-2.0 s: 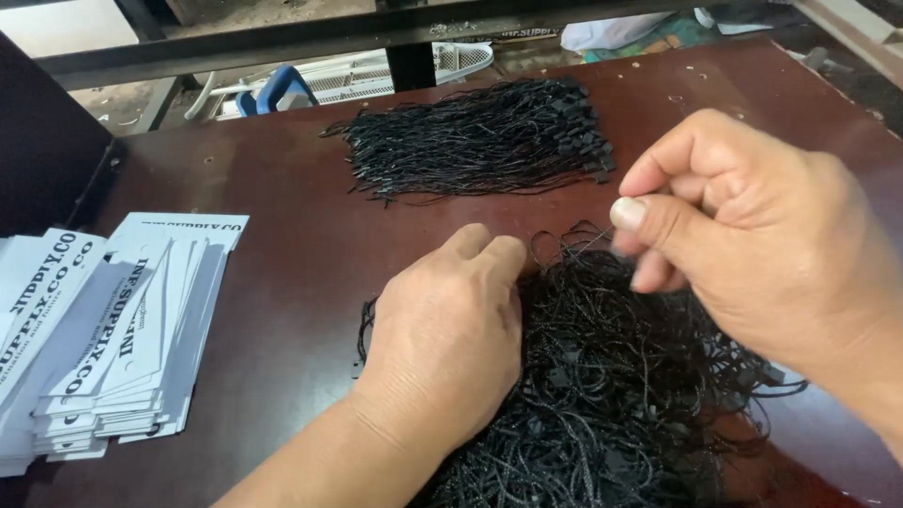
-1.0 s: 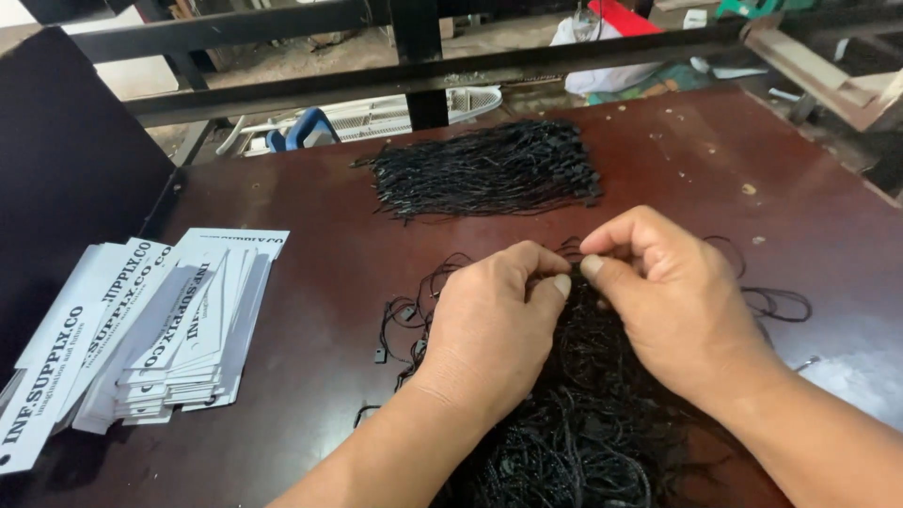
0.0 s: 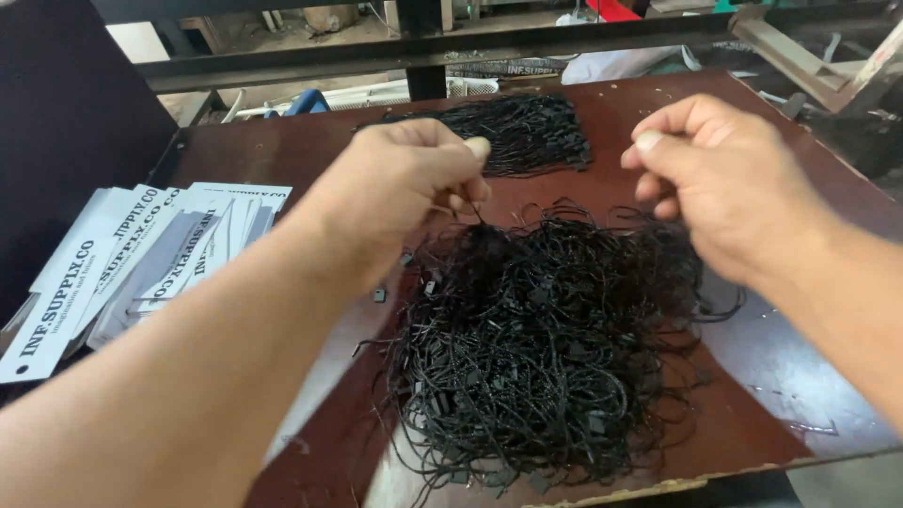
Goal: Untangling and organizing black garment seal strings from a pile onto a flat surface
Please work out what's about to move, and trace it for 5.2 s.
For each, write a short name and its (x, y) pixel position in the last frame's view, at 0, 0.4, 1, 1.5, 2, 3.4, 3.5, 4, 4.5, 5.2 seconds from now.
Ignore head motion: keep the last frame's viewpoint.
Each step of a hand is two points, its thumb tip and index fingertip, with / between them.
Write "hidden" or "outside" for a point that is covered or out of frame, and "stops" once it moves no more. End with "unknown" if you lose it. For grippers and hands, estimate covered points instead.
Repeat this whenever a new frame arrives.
black seal string: (557, 150) (515, 163) (498, 176) (498, 173) (489, 176) hidden hidden hidden hidden hidden
left hand: (487, 151)/(472, 170) (404, 185)/(395, 199) (395, 181)/(390, 194) (403, 172)/(388, 186) (390, 168)/(391, 172) (450, 215)/(449, 233) stops
right hand: (642, 149)/(639, 142) (638, 137)/(636, 137) (596, 171)/(596, 178) (592, 165)/(599, 173) (587, 164)/(580, 168) (614, 195)/(611, 210) (607, 207)/(589, 205) (614, 216)/(606, 211) (622, 211)/(591, 211) (625, 201)/(620, 197)

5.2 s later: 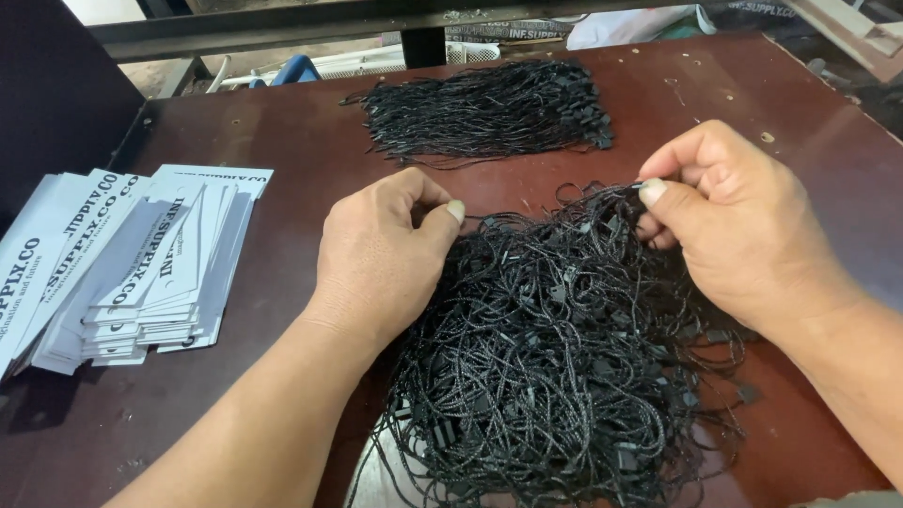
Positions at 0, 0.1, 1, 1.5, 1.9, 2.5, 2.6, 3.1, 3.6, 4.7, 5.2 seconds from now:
black seal string: (629, 188) (630, 185) (645, 182) (635, 186) (635, 186) (630, 187) (627, 188) (615, 189) (619, 179) (604, 186) (592, 179)
left hand: (450, 208)/(453, 229) (449, 207)/(454, 228) (451, 209)/(453, 230) (450, 208)/(454, 229) (451, 208)/(453, 229) (451, 209)/(455, 227) (451, 210)/(455, 227) (452, 202)/(464, 222) (629, 192)/(619, 184) (603, 195)/(596, 211) (585, 157)/(565, 187)
right hand: (650, 190)/(644, 186) (653, 188)/(648, 186) (666, 168)/(653, 186) (652, 196)/(617, 184) (656, 189)/(629, 185) (644, 194)/(646, 183) (642, 194)/(650, 192) (630, 181)/(630, 191) (615, 160)/(633, 152) (615, 186)/(621, 163) (639, 128)/(623, 109)

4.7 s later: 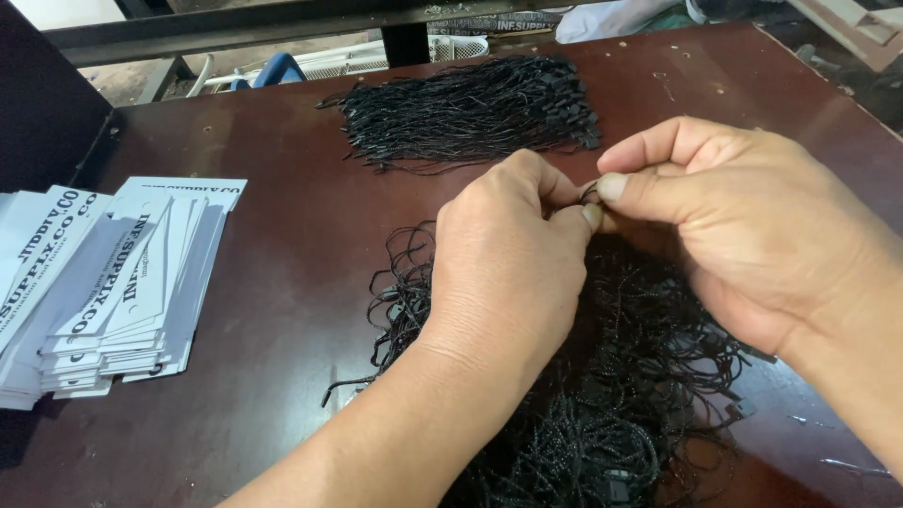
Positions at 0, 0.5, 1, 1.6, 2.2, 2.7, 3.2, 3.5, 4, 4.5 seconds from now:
black seal string: (590, 193) (576, 190) (563, 167) (611, 146) (528, 151) (501, 147) (495, 163) stops
left hand: (589, 205)/(582, 221) (568, 166)/(547, 200) (553, 158)/(541, 198) (588, 168)/(588, 200) (397, 162)/(415, 191) (372, 156)/(359, 189) (376, 179)/(380, 193) (381, 164)/(375, 175) (383, 156)/(372, 169) (362, 150)/(366, 161)
right hand: (602, 192)/(608, 168) (625, 133)/(608, 113) (579, 165)/(584, 165) (626, 110)/(636, 113) (659, 133)/(654, 127) (631, 124)/(633, 129) (606, 151)/(610, 163) (607, 146)/(604, 153) (590, 131)/(600, 143) (640, 115)/(638, 128)

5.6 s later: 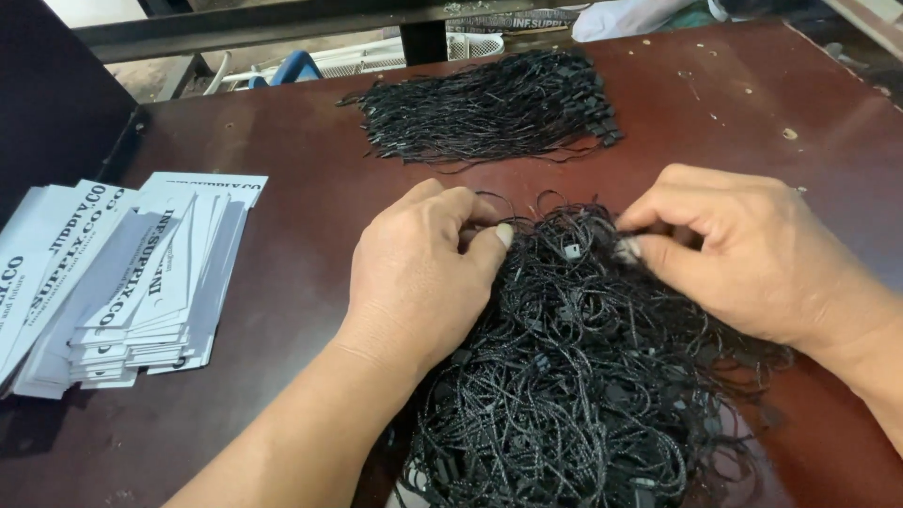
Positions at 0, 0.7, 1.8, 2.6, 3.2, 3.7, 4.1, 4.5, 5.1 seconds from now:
black seal string: hidden hidden (636, 182) (624, 191) (640, 141) (631, 135) (542, 188) (554, 206) (575, 172)
left hand: (498, 230)/(496, 230) (505, 233)/(498, 233) (510, 238)/(505, 234) (605, 214)/(603, 242) (671, 169)/(666, 162) (563, 146)/(561, 174) (429, 174)/(439, 201) (479, 222)/(479, 231) (453, 151)/(459, 178)
right hand: (637, 246)/(625, 243) (650, 210)/(630, 199) (637, 183)/(647, 162) (649, 169)/(642, 161) (649, 102)/(641, 97) (708, 94)/(692, 106) (639, 153)/(631, 169) (624, 193)/(615, 207) (663, 161)/(651, 147)

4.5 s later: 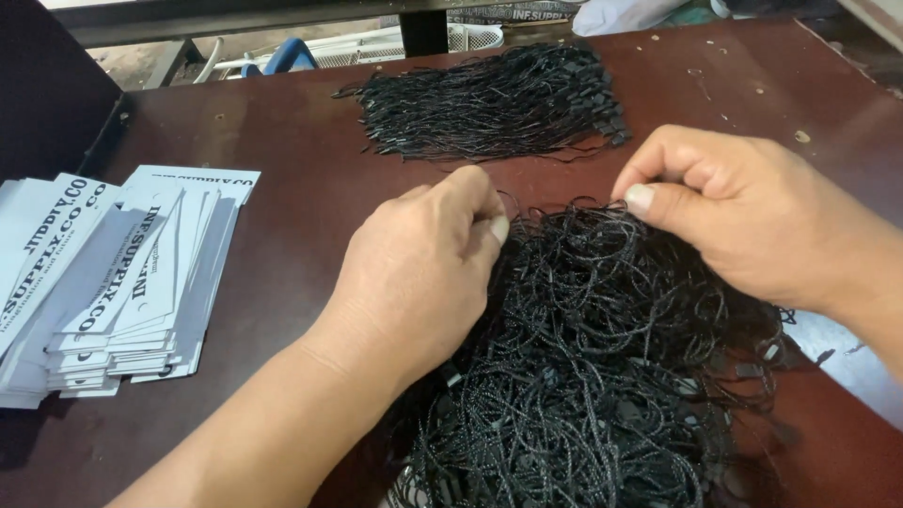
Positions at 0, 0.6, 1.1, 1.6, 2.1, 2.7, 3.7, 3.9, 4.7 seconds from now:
black seal string: (564, 209) (588, 173) (547, 162) (514, 144) (506, 91) (545, 153) (529, 97) (529, 142) (529, 155)
left hand: (486, 225)/(486, 234) (460, 150)/(467, 178) (477, 153)/(487, 172) (372, 103)/(386, 120) outside/(415, 29) (392, 132)/(408, 155) (336, 44)/(351, 53) (376, 148)/(403, 151) (402, 156)/(409, 171)
right hand: (637, 195)/(626, 210) (678, 164)/(666, 149) (621, 160)/(599, 181) (672, 126)/(648, 139) (633, 172)/(641, 190) (686, 126)/(674, 150) (701, 115)/(705, 89) (667, 144)/(667, 116) (641, 157)/(645, 152)

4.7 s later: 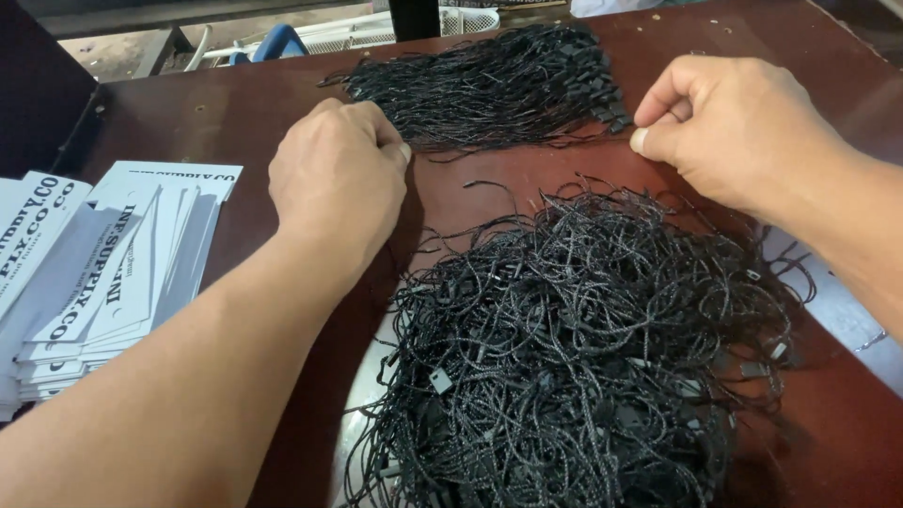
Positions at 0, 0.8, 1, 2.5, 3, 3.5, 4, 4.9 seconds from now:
black seal string: hidden hidden hidden (657, 206) (660, 193) (659, 150) (664, 150) (581, 174)
left hand: (389, 146)/(397, 162) (346, 133)/(352, 106) (368, 117)/(365, 104) (397, 157)/(406, 171) (399, 152)/(409, 169) (406, 144)/(412, 156) (660, 176)/(655, 155) (549, 152)/(544, 172)
right hand: (639, 143)/(644, 138) (660, 138)/(642, 130) (619, 214)/(604, 223) (665, 202)/(644, 189) (686, 185)/(649, 182) (669, 147)/(653, 140) (654, 127)/(662, 137) (674, 164)/(649, 181)

